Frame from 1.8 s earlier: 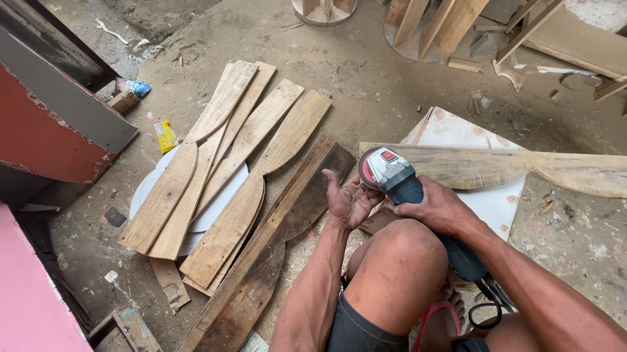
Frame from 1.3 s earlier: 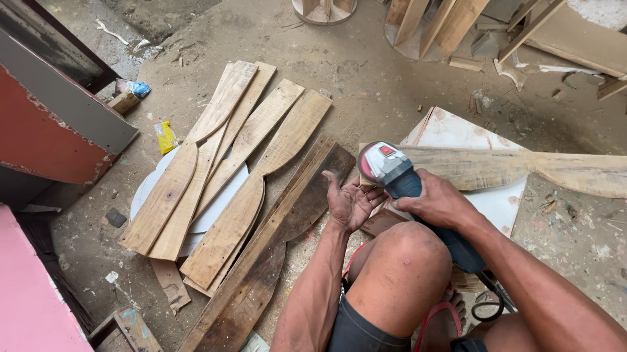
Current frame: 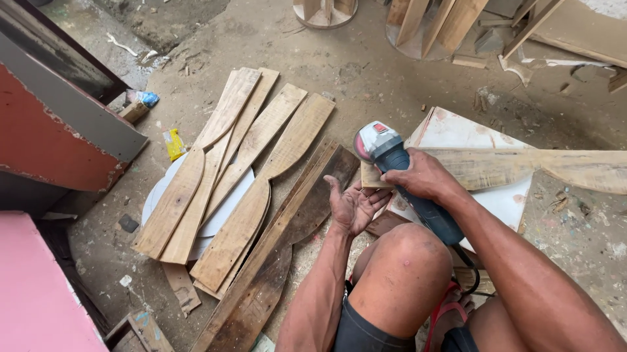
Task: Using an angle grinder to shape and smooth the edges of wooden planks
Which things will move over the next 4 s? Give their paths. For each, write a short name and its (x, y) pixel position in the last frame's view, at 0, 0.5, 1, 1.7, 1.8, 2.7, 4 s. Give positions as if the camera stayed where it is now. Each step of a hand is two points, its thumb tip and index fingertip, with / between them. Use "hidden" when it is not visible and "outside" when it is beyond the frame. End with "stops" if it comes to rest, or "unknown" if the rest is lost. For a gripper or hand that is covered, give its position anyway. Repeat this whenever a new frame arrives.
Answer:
blue angle grinder: (404, 178) (412, 196) (420, 190) (432, 191) (432, 198) (423, 198) (433, 205)
right hand: (384, 182)/(396, 170) (396, 206)/(405, 189) (402, 194)/(414, 179) (410, 196)/(425, 186) (409, 204)/(423, 192) (403, 208)/(415, 193) (415, 212)/(425, 197)

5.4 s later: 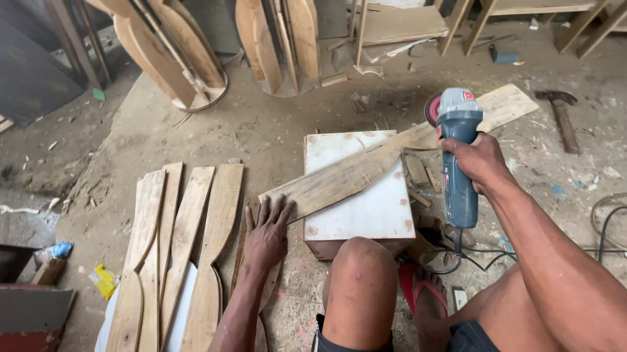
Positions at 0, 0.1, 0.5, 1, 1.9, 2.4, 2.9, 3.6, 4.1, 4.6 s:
blue angle grinder: (458, 152) (461, 145) (438, 147) (351, 199) (309, 220) (315, 216) (301, 223) (294, 224) (299, 219) (341, 194)
long curved wooden plank: (402, 145) (399, 140) (378, 136) (361, 146) (362, 145) (368, 148) (362, 149) stops
left hand: (282, 233)/(292, 201) (281, 220)/(290, 196) (276, 219)/(279, 206) (259, 232)/(265, 226) (289, 244)/(278, 234) (287, 242)/(276, 229) stops
right hand: (437, 145)/(453, 149) (441, 140)/(456, 145) (416, 145)/(430, 143) (331, 206)/(346, 191) (295, 238)/(302, 213) (298, 230)/(314, 207) (285, 240)/(299, 215) (276, 242)/(289, 214) (280, 237)/(296, 214) (319, 202)/(340, 188)

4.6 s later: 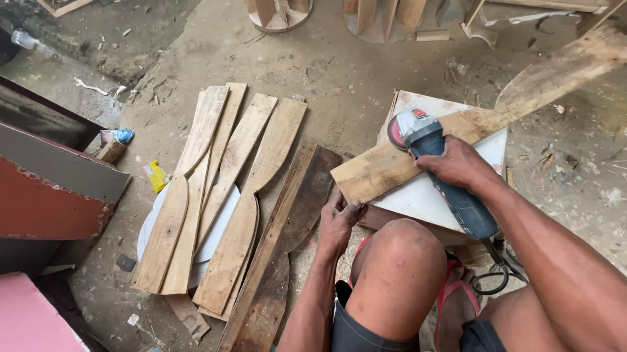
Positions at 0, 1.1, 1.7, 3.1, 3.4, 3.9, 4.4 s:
blue angle grinder: (438, 166) (412, 184) (413, 184) (450, 167) (485, 152) (537, 145) (482, 146)
long curved wooden plank: (488, 121) (490, 120) (491, 121) (497, 121) (504, 117) (500, 120) (504, 114)
right hand: (411, 167)/(437, 158) (384, 187)/(409, 171) (390, 191)/(409, 173) (419, 159)/(442, 152) (460, 148)/(477, 148) (520, 132)/(532, 143) (458, 138)/(473, 140)

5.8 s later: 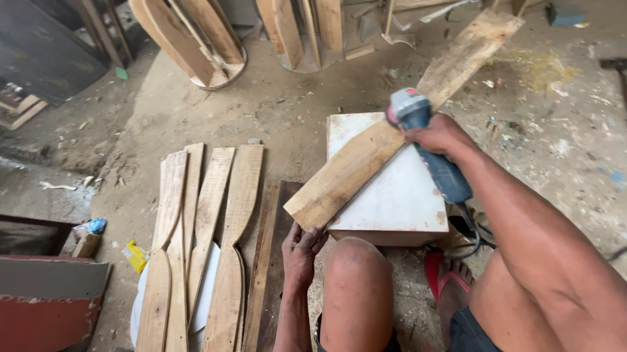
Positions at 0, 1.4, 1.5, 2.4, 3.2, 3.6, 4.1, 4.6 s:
blue angle grinder: (428, 140) (462, 142) (451, 150) (452, 148) (378, 183) (423, 154) (376, 182) (459, 143)
left hand: (313, 229)/(301, 211) (310, 229)/(306, 212) (309, 228)/(303, 211) (280, 194)/(266, 194) (275, 197)/(272, 197) stops
right hand: (403, 140)/(421, 136) (439, 142)/(447, 142) (425, 151)/(437, 144) (432, 144)/(450, 140) (353, 186)/(374, 170) (393, 154)/(418, 142) (343, 186)/(366, 167) (431, 142)/(451, 140)

